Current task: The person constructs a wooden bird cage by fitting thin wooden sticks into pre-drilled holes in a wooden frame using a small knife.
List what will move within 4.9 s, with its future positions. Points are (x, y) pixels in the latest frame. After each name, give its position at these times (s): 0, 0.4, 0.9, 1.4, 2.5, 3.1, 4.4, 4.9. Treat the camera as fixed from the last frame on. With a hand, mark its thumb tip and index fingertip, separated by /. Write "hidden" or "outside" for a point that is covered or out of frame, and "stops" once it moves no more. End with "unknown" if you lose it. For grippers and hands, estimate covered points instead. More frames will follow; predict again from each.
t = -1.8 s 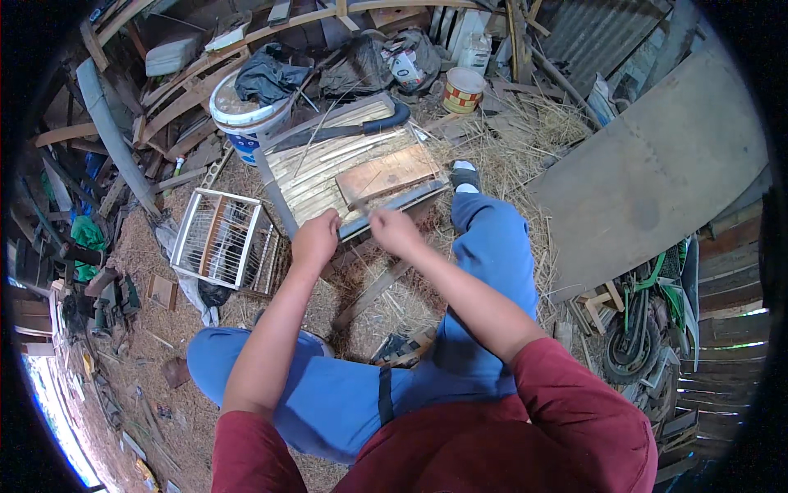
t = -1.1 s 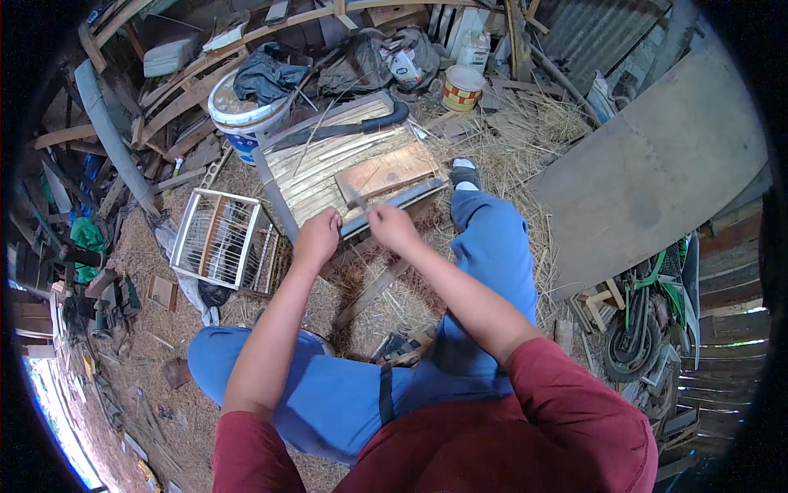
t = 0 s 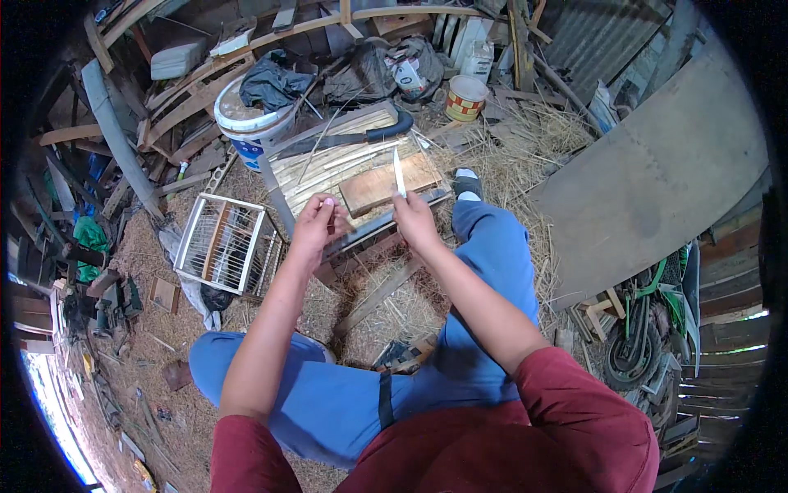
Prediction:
small knife: (400, 180) (370, 195) (367, 195) (366, 192) (357, 198) (360, 190) (371, 207) (352, 202)
thin wooden stick: (341, 216) (345, 201) (347, 204) (304, 175) (352, 188) stops
left hand: (332, 200)/(340, 206) (327, 184)/(334, 183) (315, 179)/(324, 177) (293, 165)/(294, 162) (340, 187)/(340, 188) (340, 190)/(339, 193) (337, 188)/(336, 191) (335, 186)/(333, 191)
right hand: (392, 194)/(389, 202) (359, 218)/(362, 222) (356, 217)/(359, 224) (362, 212)/(363, 220) (363, 213)/(365, 213) (361, 214)/(367, 217) (377, 218)/(383, 221) (356, 214)/(362, 214)

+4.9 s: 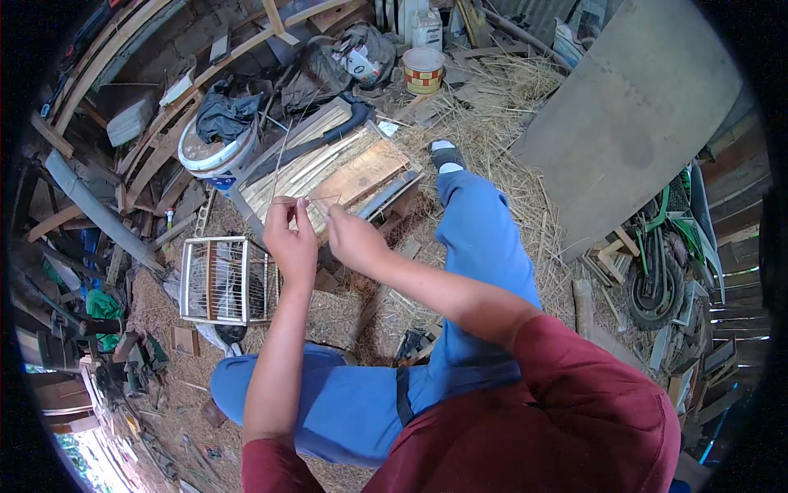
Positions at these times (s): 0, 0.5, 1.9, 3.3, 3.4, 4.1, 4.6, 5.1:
small knife: (324, 208) (342, 198) (322, 203) (331, 202) (345, 202) (332, 199) (319, 195) (341, 194)
right hand: (331, 219)/(338, 218) (346, 217)/(354, 215) (330, 222)/(336, 214) (352, 227)/(352, 218) (356, 226)/(357, 218) (349, 227)/(351, 219) (340, 227)/(340, 213) (352, 222)/(354, 211)

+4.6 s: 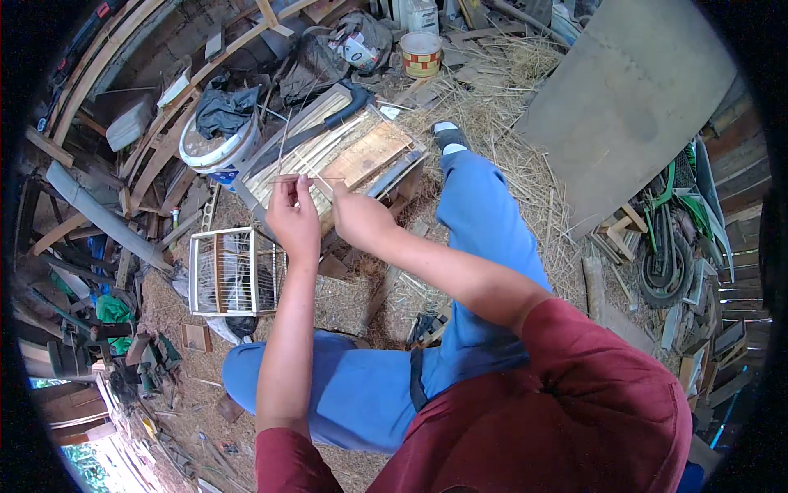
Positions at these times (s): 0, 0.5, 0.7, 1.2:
small knife: (324, 181) (346, 179) (324, 178) (329, 180)

